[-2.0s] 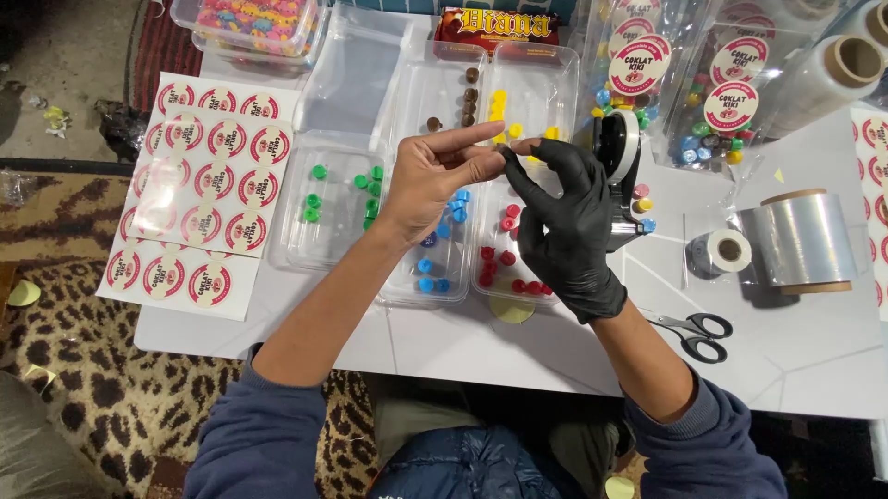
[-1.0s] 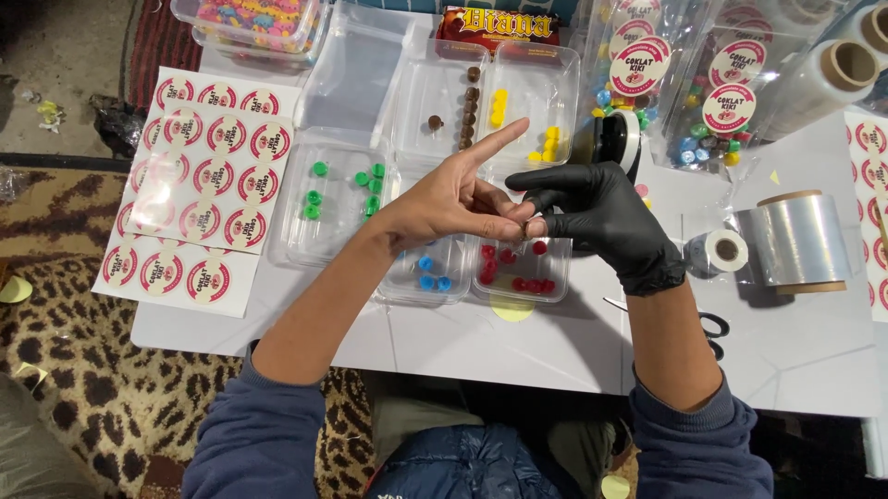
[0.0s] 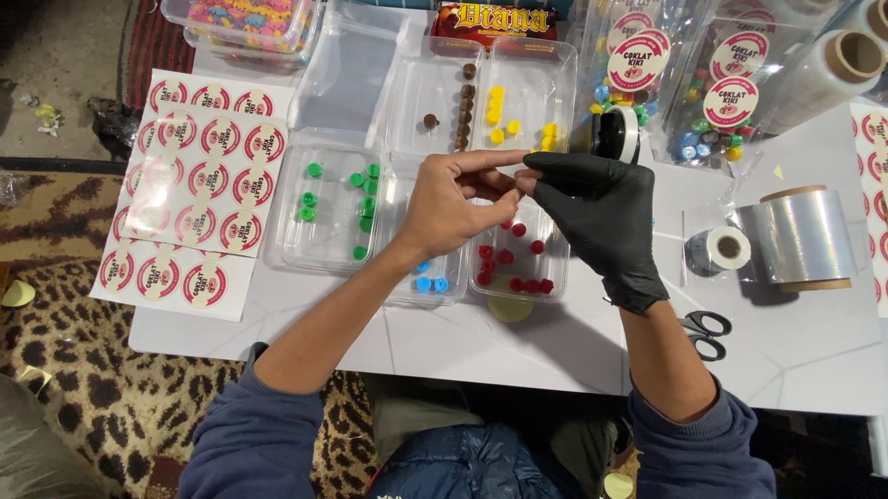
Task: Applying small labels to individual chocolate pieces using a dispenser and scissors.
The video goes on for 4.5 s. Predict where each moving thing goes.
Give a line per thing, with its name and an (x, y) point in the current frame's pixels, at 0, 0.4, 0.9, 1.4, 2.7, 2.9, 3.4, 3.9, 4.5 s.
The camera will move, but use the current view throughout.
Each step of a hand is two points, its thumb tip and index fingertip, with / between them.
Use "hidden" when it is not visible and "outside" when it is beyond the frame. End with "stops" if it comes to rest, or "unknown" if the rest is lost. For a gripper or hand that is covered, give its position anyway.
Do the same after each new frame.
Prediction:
small brown chocolate in clear wrap: (519, 184) (509, 169) (498, 164) (507, 157) (520, 177) (521, 179) (522, 194) (517, 180) (510, 159)
left hand: (517, 203)/(524, 154) (518, 176)/(514, 148) (500, 164)/(503, 136) (503, 156)/(506, 135) (509, 182)/(526, 145) (513, 181)/(526, 147) (518, 203)/(528, 181) (522, 190)/(520, 177) (516, 169)/(510, 154)
right hand: (512, 186)/(530, 157) (519, 168)/(521, 158) (527, 182)/(507, 150) (535, 185)/(585, 91) (523, 183)/(557, 110) (522, 180)/(554, 119) (526, 189)/(534, 162) (526, 176)/(535, 153) (518, 157)/(535, 144)

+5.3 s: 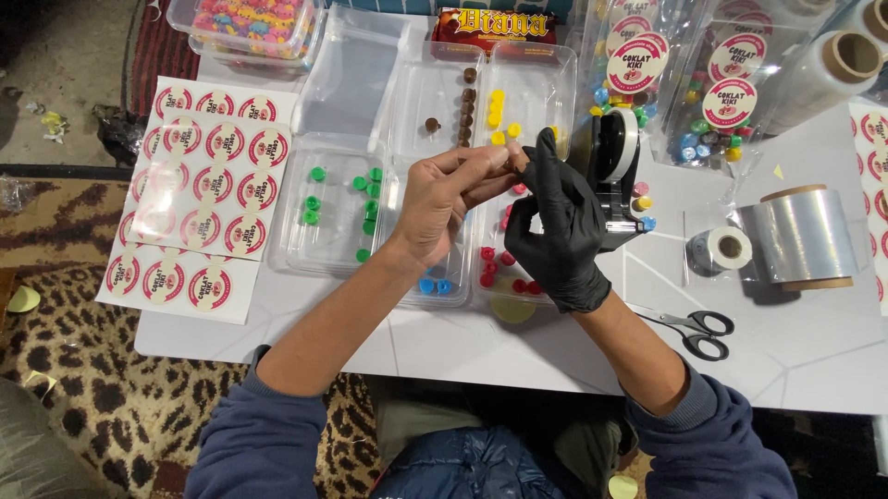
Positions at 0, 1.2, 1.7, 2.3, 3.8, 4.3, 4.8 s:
small brown chocolate in clear wrap: (508, 155) (522, 190) (526, 189) (521, 179) (523, 181) (515, 168) (510, 155)
left hand: (505, 152)/(508, 144) (520, 203)/(521, 191) (514, 196)/(519, 187) (526, 188)/(525, 178) (514, 168)/(520, 175) (503, 158)/(510, 158) (497, 156)/(508, 144)
right hand: (534, 188)/(523, 145) (519, 201)/(538, 131) (523, 195)/(542, 135) (522, 188)/(535, 143) (522, 187)/(531, 160) (524, 183)/(527, 156) (510, 186)/(525, 145)

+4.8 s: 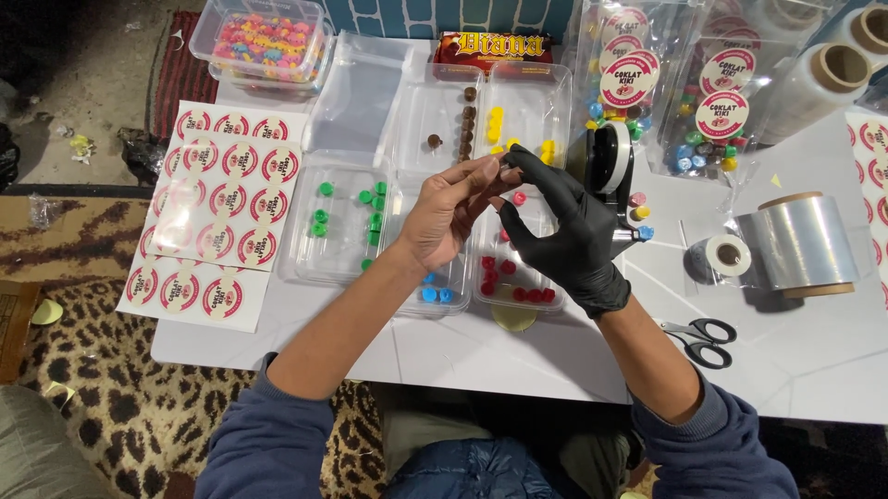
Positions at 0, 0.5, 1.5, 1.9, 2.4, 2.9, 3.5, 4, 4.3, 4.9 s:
small brown chocolate in clear wrap: (502, 166) (499, 167) (502, 172) (507, 177) (516, 174) (517, 176) (515, 179) (537, 207) (577, 269) (585, 273)
left hand: (492, 167)/(502, 157) (487, 162)/(492, 158) (502, 164)/(500, 155) (505, 173)/(506, 158) (509, 178)/(515, 162) (518, 189)/(517, 156) (518, 188)/(510, 166) (538, 222)/(536, 193) (569, 284)/(588, 241) (573, 282)/(602, 241)
right hand: (502, 195)/(514, 155) (505, 201)/(506, 162) (516, 203)/(494, 189) (510, 178)/(521, 149) (514, 178)/(534, 154) (519, 179)/(545, 133) (516, 180)/(532, 146) (643, 231)/(660, 217) (618, 219)/(633, 199) (618, 209)/(633, 189)

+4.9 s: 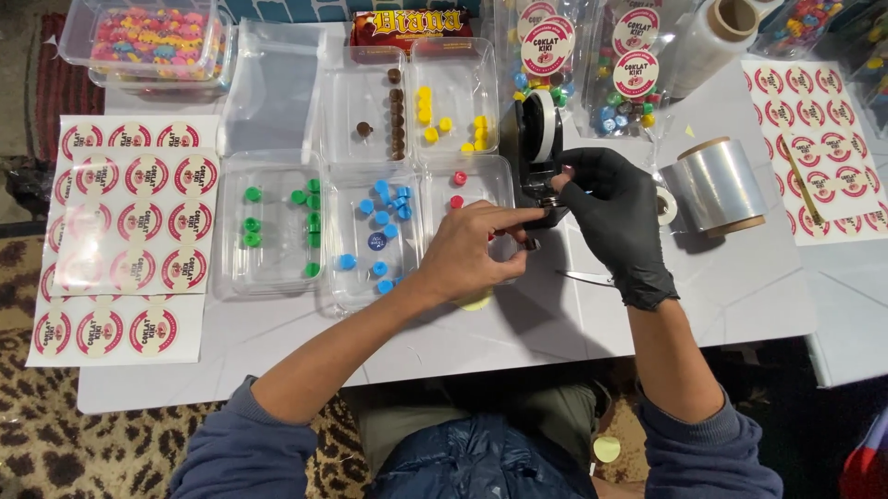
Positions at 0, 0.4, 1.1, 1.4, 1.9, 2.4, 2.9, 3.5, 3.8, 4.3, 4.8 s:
small brown chocolate in clear wrap: (531, 244) (531, 244) (531, 243) (534, 241) (527, 228) (525, 223) (521, 220) (524, 215) stops
piece of clear tape: hidden hidden hidden (561, 223) (546, 217) (539, 216) hidden hidden hidden hidden hidden
left hand: (521, 254)/(543, 210) (518, 259)/(544, 204) (523, 257)/(545, 205) (527, 251)/(541, 202) (520, 239)/(526, 191) (520, 233)/(522, 189) (518, 231)/(518, 186) (516, 228)/(521, 201) (525, 225)/(524, 200) (521, 215)/(521, 194) (521, 226)/(521, 201)
right hand: (553, 176)/(565, 156) (557, 190)/(576, 158) (555, 208)/(586, 185) (569, 224)/(602, 194) (548, 230)/(571, 197) (537, 223)/(553, 211) (521, 218)/(541, 191) (519, 212)/(539, 197) (515, 217)/(542, 192) (526, 218)/(548, 192) (524, 216)/(544, 189)

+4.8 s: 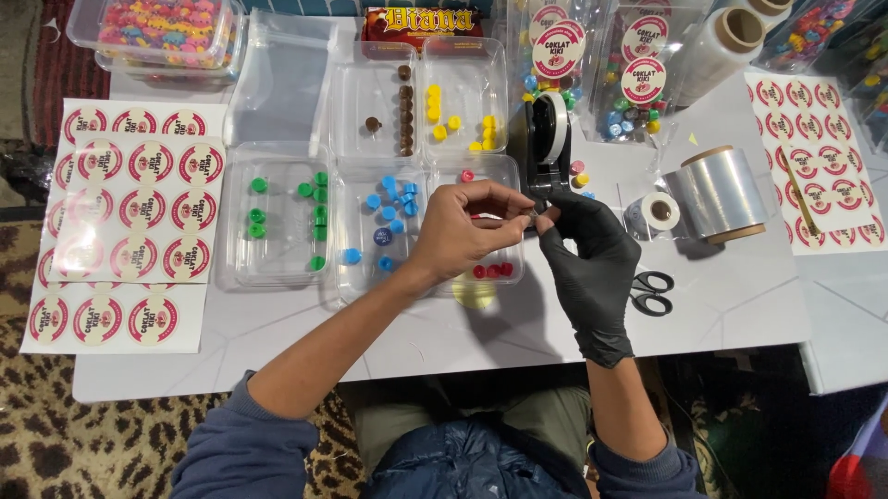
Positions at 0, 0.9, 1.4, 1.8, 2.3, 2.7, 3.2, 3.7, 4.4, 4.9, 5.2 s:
small brown chocolate in clear wrap: (536, 213) (530, 210) (528, 205) (532, 232) (529, 235) (530, 235) (529, 232) (536, 218) stops
left hand: (529, 227)/(529, 202) (523, 207)/(523, 188) (518, 210)/(518, 188) (530, 240)/(546, 200) (527, 242)/(549, 206) (527, 242)/(548, 206) (528, 240)/(549, 203) (529, 223)/(536, 197) stops
right hand: (532, 217)/(552, 191) (555, 231)/(553, 199) (554, 190)/(575, 161) (565, 186)/(582, 155) (565, 210)/(594, 170) (561, 212)/(592, 178) (552, 219)/(594, 196) (548, 228)/(580, 200) (538, 223)/(565, 199) (537, 218)/(564, 198) (533, 215)/(560, 198)

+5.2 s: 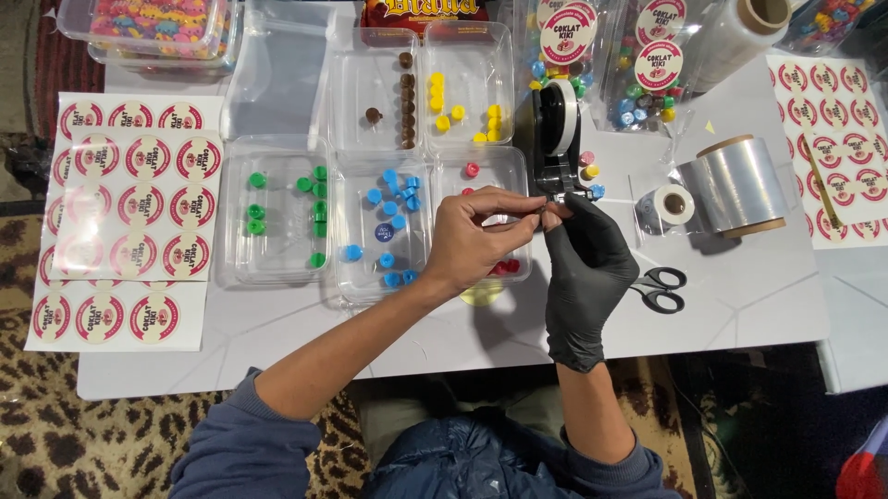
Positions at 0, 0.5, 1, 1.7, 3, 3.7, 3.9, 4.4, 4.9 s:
small brown chocolate in clear wrap: (544, 212) (542, 210) (546, 208) (552, 222) (541, 234) (545, 230) (544, 234) (547, 235) (629, 205)
left hand: (538, 224)/(539, 197) (537, 222)/(538, 194) (538, 209)/(539, 196) (552, 230)/(550, 212) (540, 235)/(532, 218) (544, 233)/(549, 219) (541, 239)/(542, 222) (548, 239)/(546, 223) (542, 228)/(541, 197)
right hand: (541, 211)/(569, 194) (537, 211)/(564, 195) (531, 216)/(557, 188) (555, 215)/(557, 194) (526, 240)/(549, 226) (540, 229)/(553, 225) (543, 235)/(550, 230) (536, 244)/(559, 221) (616, 205)/(653, 186)

